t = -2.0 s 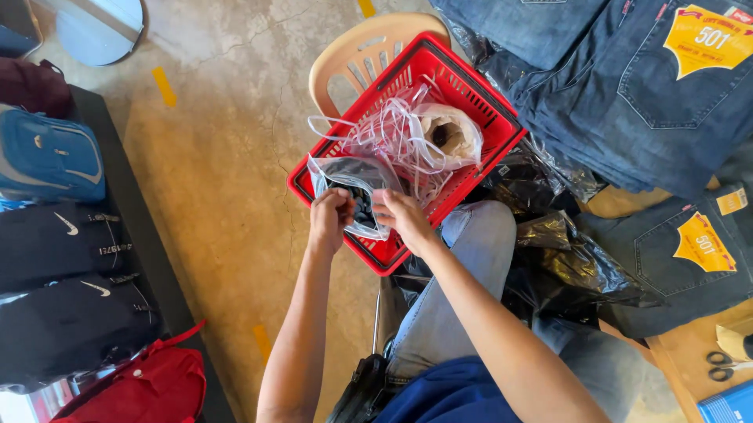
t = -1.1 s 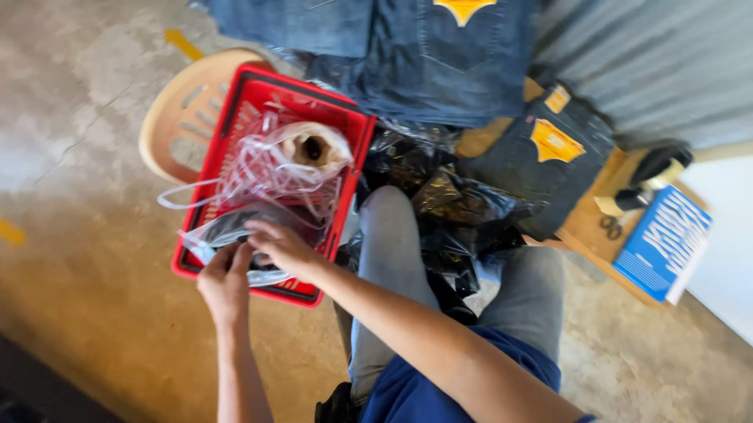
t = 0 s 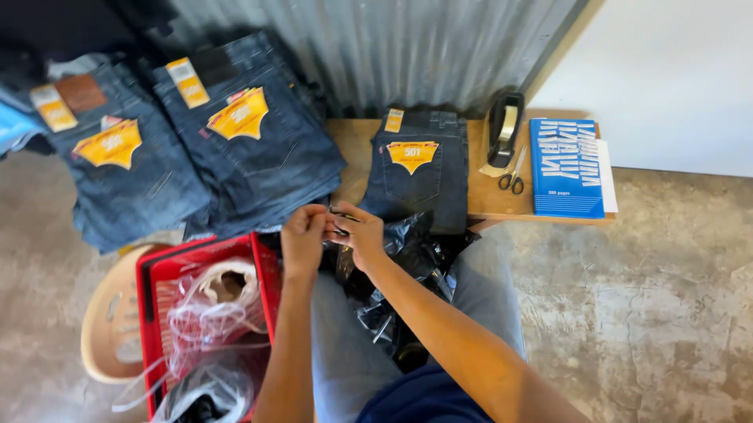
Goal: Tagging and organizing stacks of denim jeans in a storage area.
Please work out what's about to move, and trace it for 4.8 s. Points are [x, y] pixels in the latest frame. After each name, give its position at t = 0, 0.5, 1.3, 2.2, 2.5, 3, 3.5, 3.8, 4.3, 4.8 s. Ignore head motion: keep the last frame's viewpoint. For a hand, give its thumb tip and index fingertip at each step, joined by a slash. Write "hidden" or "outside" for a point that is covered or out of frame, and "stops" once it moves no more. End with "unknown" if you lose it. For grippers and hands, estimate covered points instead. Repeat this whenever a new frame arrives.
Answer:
dark blue 501 jeans: [416, 170] [416, 170] [428, 164] [425, 155] [426, 159] stops
black security tag: [339, 223] [425, 149] [468, 116] hidden hidden [431, 109] [433, 103] [433, 102] [433, 101] [426, 102]
left hand: [319, 215]/[323, 209] [420, 134]/[422, 132] [420, 109]/[422, 108] [407, 125]/[413, 119] [401, 123]/[409, 116] [419, 106]/[422, 104] [423, 104]/[423, 97] [425, 103]/[425, 94] [425, 105]/[428, 92] [425, 107]/[424, 100]
right hand: [335, 216]/[338, 205] [429, 145]/[428, 139] [459, 118]/[469, 111] [444, 95]/[441, 85] [436, 99]/[436, 97] [433, 108]/[431, 106] [434, 108]/[433, 103] [432, 109]/[433, 102] [432, 107]/[434, 98] [438, 104]/[439, 100]

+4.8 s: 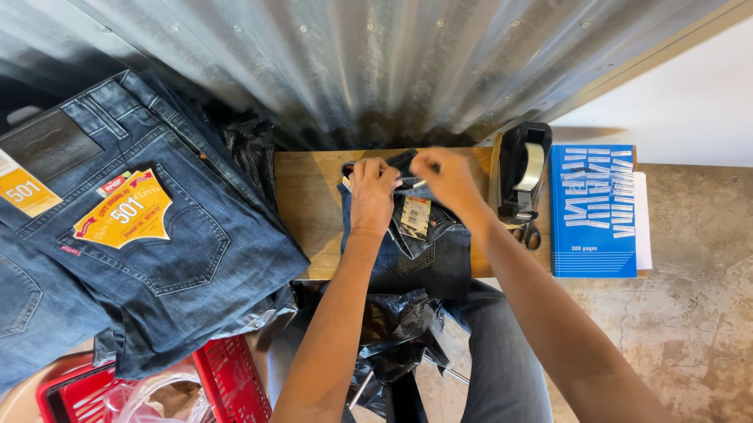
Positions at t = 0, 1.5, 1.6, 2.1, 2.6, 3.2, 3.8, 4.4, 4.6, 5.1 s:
dark blue 501 jeans: [408, 228] [406, 228] [406, 230] [398, 233] [401, 242] [411, 228] [416, 243] [400, 231] [407, 234] [410, 226]
black security tag: [400, 179] [402, 172] [403, 173] [402, 177] [385, 170] hidden hidden hidden hidden hidden
left hand: [399, 184]/[396, 176] [394, 185]/[395, 177] [394, 184]/[392, 175] [393, 182]/[389, 172] [369, 187]/[366, 176] [382, 236]/[352, 221] [388, 256]/[371, 241] [369, 263]/[339, 252] [374, 269]/[354, 247] [379, 245]/[368, 237]
right hand: [416, 171]/[416, 163] [408, 175]/[396, 166] [409, 176]/[397, 167] [405, 186]/[398, 170] [406, 175]/[405, 147] [438, 233]/[450, 218] [444, 250]/[455, 227] [441, 259]/[454, 252] [442, 268]/[446, 257] [459, 257]/[460, 230]

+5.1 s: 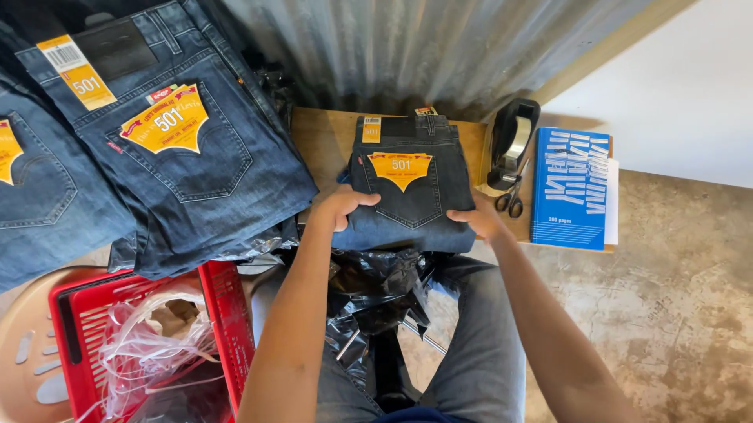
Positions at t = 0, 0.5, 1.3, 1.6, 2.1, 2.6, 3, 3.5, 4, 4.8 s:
dark blue 501 jeans: [406, 184] [411, 176] [373, 173] [383, 137] [420, 189] [428, 191] [444, 188] [428, 147] [442, 172] [435, 180]
black security tag: hidden hidden hidden hidden [485, 178] [496, 196] [502, 188] [570, 123] [636, 85] hidden
left hand: [377, 196]/[366, 193] [396, 218]/[390, 187] [398, 158]/[412, 157] [421, 171]/[420, 154] [457, 232]/[447, 218] [407, 191]/[379, 173] [399, 174]/[385, 156] [295, 74]/[275, 80] [289, 66]/[272, 65] [440, 259]/[447, 207]
right hand: [448, 215]/[451, 194] [373, 170]/[413, 157] [410, 203]/[409, 158] [454, 190]/[436, 156] [467, 190]/[460, 185] [478, 212]/[475, 202] [487, 202]/[485, 200] [552, 154]/[538, 140] [624, 124]/[600, 111] [516, 153]/[508, 141]

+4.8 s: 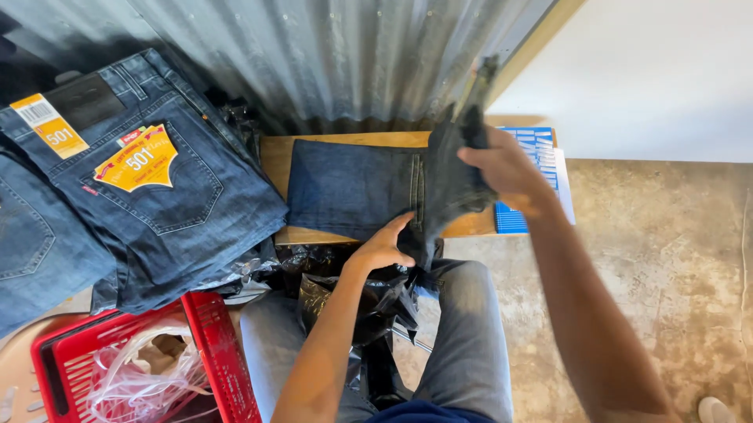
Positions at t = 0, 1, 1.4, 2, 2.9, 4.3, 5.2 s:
dark blue 501 jeans: [394, 188] [365, 199] [370, 203] [182, 182] [167, 188] stops
red plastic shopping basket: [144, 367] [144, 367] [144, 367] [144, 367] [144, 367] outside outside
left hand: [412, 263]/[414, 212] [335, 215]/[301, 224] [344, 209]/[327, 202] [63, 219]/[31, 199] [202, 327]/[180, 311] outside/[216, 399] [207, 297]/[204, 263]
right hand: [460, 154]/[453, 144] [368, 173]/[391, 152] [383, 191]/[385, 178] [233, 175]/[243, 105] [208, 306]/[186, 289] [221, 412]/[205, 390] [276, 264]/[276, 238]

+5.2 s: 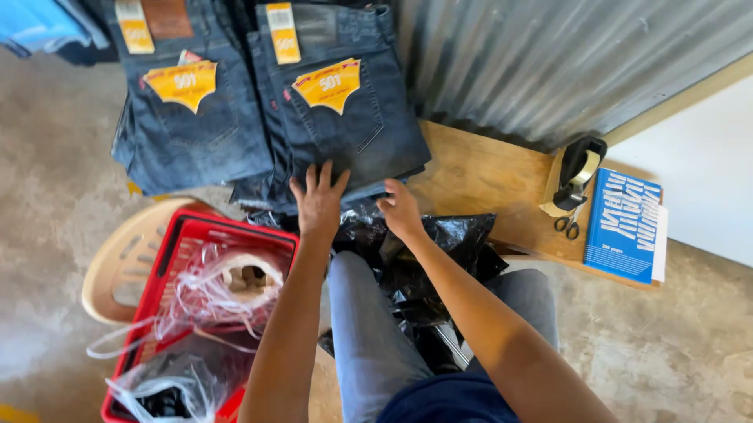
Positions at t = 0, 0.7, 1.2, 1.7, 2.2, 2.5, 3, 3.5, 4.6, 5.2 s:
dark blue 501 jeans: [335, 103] [335, 103] [334, 108] [338, 95] [344, 127] [339, 126] [345, 139] [448, 160] [478, 157] [478, 157]
folded faded blue 501 jeans: [254, 56] [254, 56] [254, 56] [254, 56] [254, 56] [254, 56] [254, 56] [254, 56] [254, 56] [347, 129]
left hand: [335, 197]/[346, 168] [388, 197]/[395, 159] [380, 158]/[376, 138] [373, 153]/[363, 121] [404, 199]/[389, 161] [312, 138]/[271, 117] [315, 141]/[269, 130] [426, 165]/[399, 143] [362, 168]/[360, 144] [316, 162]/[288, 157]
right hand: [380, 201]/[386, 180] [411, 167]/[412, 165] [405, 174]/[404, 167] [393, 152]/[390, 149] [389, 151]/[383, 155] [389, 143]/[392, 147] [387, 139]/[391, 130] [478, 185]/[478, 171] [408, 167]/[395, 173] [397, 142]/[398, 140]

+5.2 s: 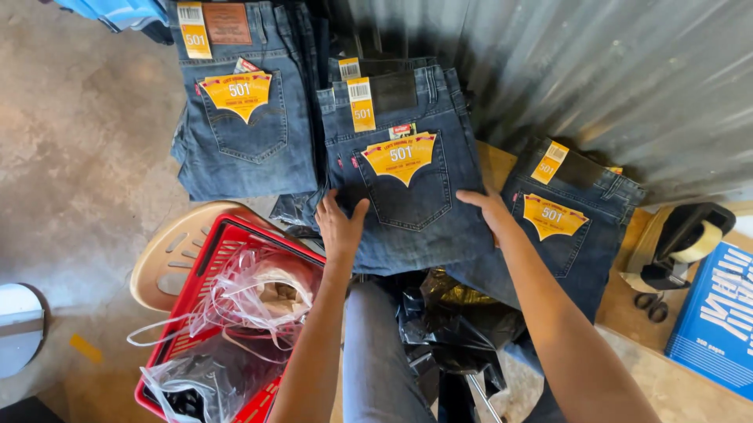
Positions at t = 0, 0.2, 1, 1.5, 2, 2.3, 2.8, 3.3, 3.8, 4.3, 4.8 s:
folded faded blue 501 jeans: [406, 170] [407, 170] [406, 171] [403, 171] [398, 173] [399, 173] [400, 173] [398, 173] [398, 177] [401, 190] [477, 251]
left hand: [367, 202]/[338, 192] [374, 204]/[334, 185] [373, 204]/[329, 191] [372, 195]/[342, 197] [375, 207]/[334, 200] [375, 206]/[334, 198] [376, 206]/[333, 198] [376, 206]/[333, 197] [368, 196]/[339, 197] [367, 206]/[357, 202] [435, 259]/[432, 237]
right hand: [461, 194]/[462, 183] [460, 194]/[469, 189] [458, 209]/[480, 205] [466, 198]/[461, 203] [454, 205]/[455, 199] [453, 205]/[460, 198] [454, 206]/[458, 200] [452, 205]/[461, 199] [457, 207]/[457, 201] [459, 199]/[451, 193] [523, 272]/[517, 248]

